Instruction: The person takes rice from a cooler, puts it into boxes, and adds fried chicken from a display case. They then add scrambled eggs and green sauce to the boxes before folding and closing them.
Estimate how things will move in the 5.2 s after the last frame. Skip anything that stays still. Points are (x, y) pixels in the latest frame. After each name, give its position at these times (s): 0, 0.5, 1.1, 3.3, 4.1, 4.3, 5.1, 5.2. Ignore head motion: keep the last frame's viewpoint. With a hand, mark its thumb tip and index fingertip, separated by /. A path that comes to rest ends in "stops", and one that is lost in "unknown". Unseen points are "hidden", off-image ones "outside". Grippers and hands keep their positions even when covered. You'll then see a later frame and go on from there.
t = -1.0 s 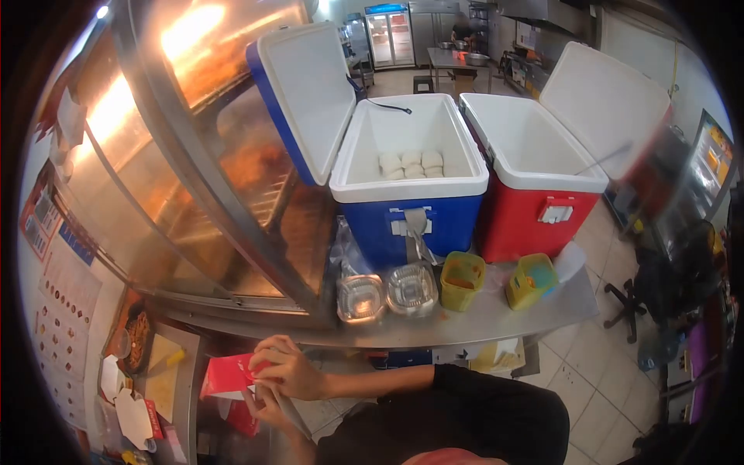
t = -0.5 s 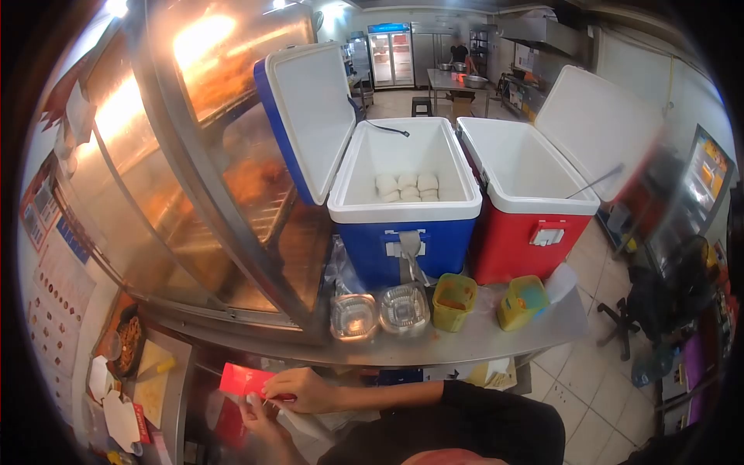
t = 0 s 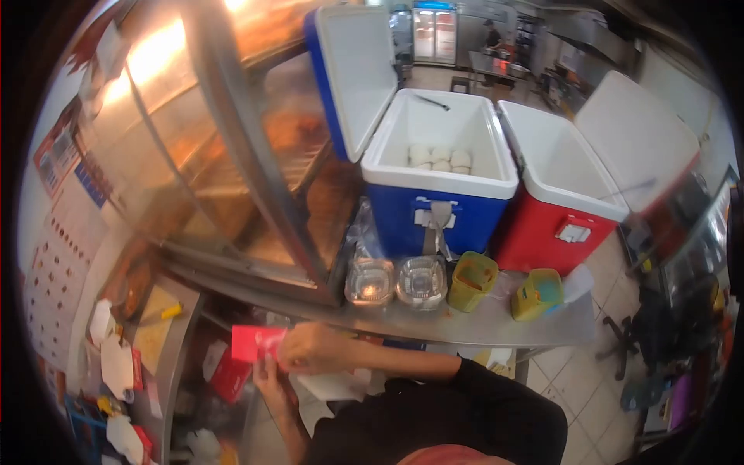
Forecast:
red and white paper takeaway box: (273, 355) (267, 396) (221, 403) (122, 320) stops
red and white paper takeaway box: hidden hidden hidden hidden (192, 405) (197, 406) (174, 375) (189, 390)
left hand: (267, 354)/(265, 345) (203, 380)/(216, 361) (198, 390)/(204, 371) unknown
right hand: (288, 368)/(288, 363) (292, 367)/(262, 364) (209, 389)/(204, 377) unknown

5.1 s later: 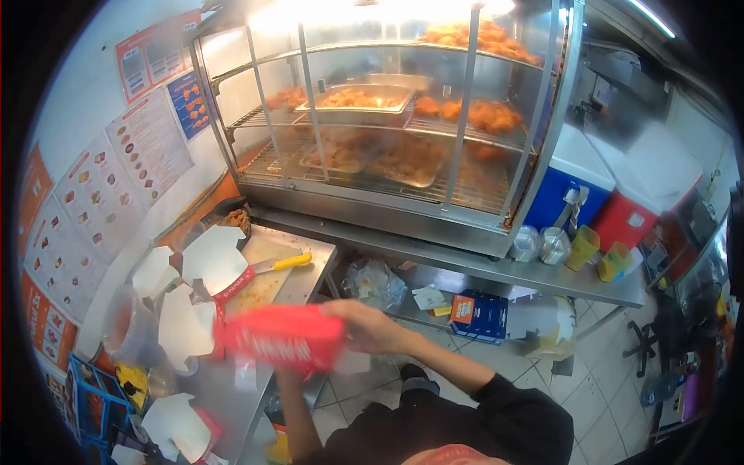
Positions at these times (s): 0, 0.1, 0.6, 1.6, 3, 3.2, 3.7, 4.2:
red and white paper takeaway box: (282, 337) (306, 355) (289, 344) (330, 329) (259, 225) stops
red and white paper takeaway box: hidden hidden hidden hidden hidden (235, 135) (358, 300) (317, 312)
left hand: (280, 335)/(287, 320) (257, 340)/(270, 324) (299, 342)/(304, 331) (319, 355)/(306, 339) unknown
right hand: (345, 341)/(329, 312) (361, 352)/(339, 337) (332, 372)/(334, 357) (312, 310)/(306, 301) unknown

